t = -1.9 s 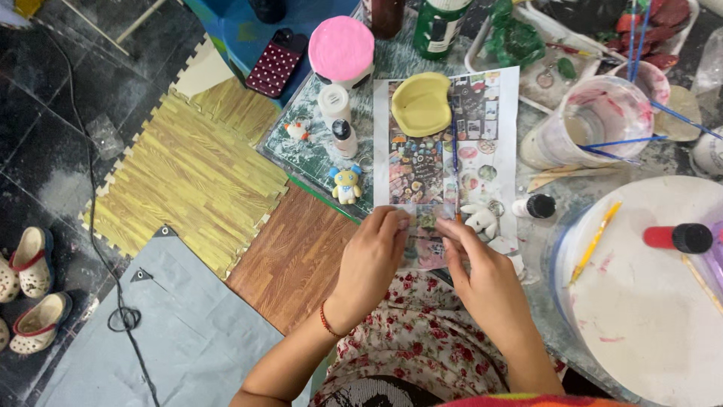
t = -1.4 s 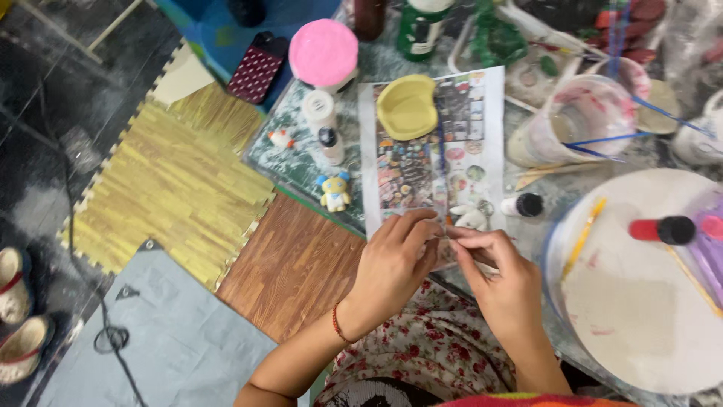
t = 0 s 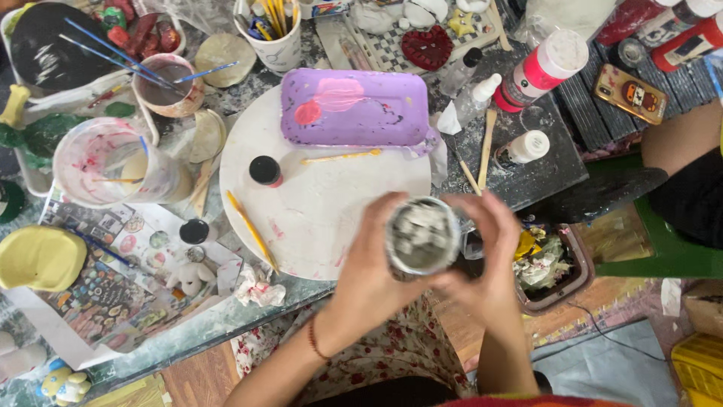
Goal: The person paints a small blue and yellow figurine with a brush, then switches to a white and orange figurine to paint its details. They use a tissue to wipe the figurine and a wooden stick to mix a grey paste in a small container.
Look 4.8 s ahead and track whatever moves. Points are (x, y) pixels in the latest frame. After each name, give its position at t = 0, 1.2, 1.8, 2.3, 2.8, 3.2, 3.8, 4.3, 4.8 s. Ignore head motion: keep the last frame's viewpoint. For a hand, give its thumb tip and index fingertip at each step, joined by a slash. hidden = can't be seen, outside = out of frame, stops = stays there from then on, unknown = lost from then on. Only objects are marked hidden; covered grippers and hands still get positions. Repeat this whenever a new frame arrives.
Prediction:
small cup of grey paste: (423, 236) (363, 241) (355, 241) (355, 241) (355, 237) (358, 240) (367, 236) stops
flat wooden mixing stick: (487, 148) (478, 223) (379, 240) (373, 247) (365, 239) (375, 255) (400, 239) (382, 230) (371, 233)
left hand: (436, 276)/(402, 196) (378, 273)/(325, 204) (369, 270)/(318, 201) (370, 274)/(318, 202) (369, 267)/(318, 197) (367, 272)/(320, 199) (383, 263)/(321, 202) stops
right hand: (443, 257)/(490, 198) (549, 264)/(522, 260) (515, 304)/(459, 304) (492, 283)/(450, 293) (477, 267)/(443, 291) (478, 275)/(474, 283) (539, 300)/(479, 299) (479, 309)/(443, 299) (450, 278)/(425, 281)

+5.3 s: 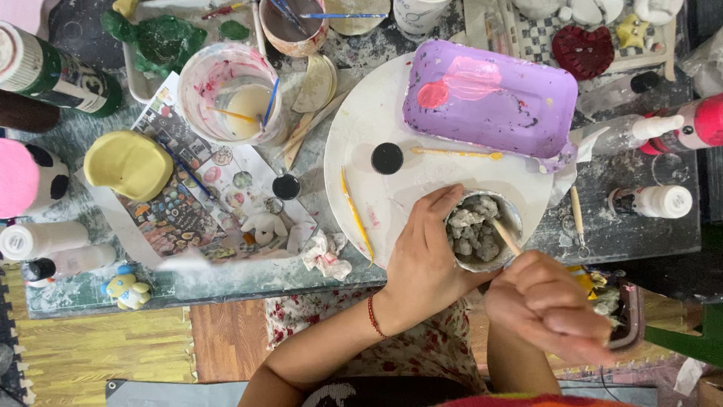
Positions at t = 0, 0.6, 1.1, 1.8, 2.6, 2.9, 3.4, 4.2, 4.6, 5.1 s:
small cup of grey paste: (482, 231) (485, 230) (595, 282) (568, 247) (573, 242) (569, 243) stops
flat wooden mixing stick: (507, 237) (507, 228) (602, 287) (592, 271) (582, 254) (586, 245) (580, 251) (589, 247) (600, 260) (582, 250)
left hand: (501, 266)/(454, 188) (500, 264)/(459, 187) (600, 326)/(592, 242) (570, 281)/(563, 211) (570, 279)/(561, 206) (567, 277)/(557, 209) (572, 283)/(563, 212) (567, 284)/(568, 213) stops
right hand: (598, 366)/(550, 322) (597, 340)/(538, 310) outside/(652, 366) (656, 287)/(610, 293) (619, 342)/(583, 322) (636, 323)/(596, 315) (637, 309)/(603, 315) (670, 313)/(608, 306) outside/(666, 342) (660, 295)/(624, 304)

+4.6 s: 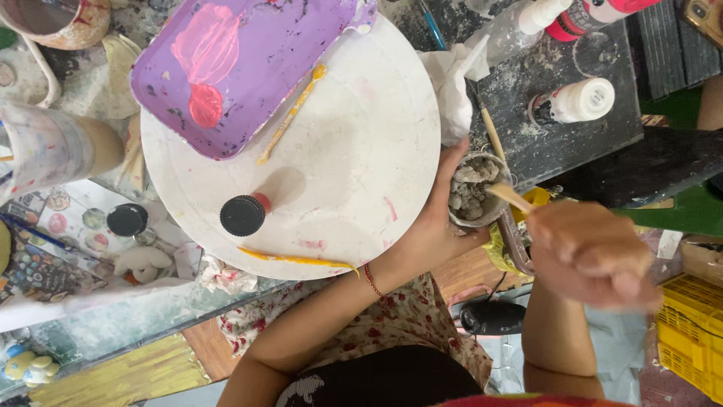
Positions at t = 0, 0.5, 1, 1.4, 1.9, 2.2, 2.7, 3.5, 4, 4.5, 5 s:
flat wooden mixing stick: (512, 199) (492, 190) (492, 173) (489, 167) (507, 183) (518, 207) (485, 209) (501, 212) (474, 213) (482, 209) (487, 208)
left hand: (487, 232)/(465, 142) (489, 229)/(466, 148) (490, 228)/(467, 148) (488, 226)/(467, 146) (489, 226)/(467, 149) (489, 228)/(493, 159) (492, 230)/(491, 169) (493, 227)/(467, 148) (495, 226)/(470, 144) (491, 229)/(468, 148) (490, 227)/(463, 153)
right hand: (650, 286)/(592, 279) (576, 233)/(547, 242) (621, 229)/(561, 241) (622, 135)/(570, 174) (658, 212)/(597, 227) (660, 313)/(592, 304) (582, 270)/(548, 274) (654, 276)/(581, 283) (589, 266)/(538, 273) (622, 275)/(557, 271) (600, 273)/(542, 253)

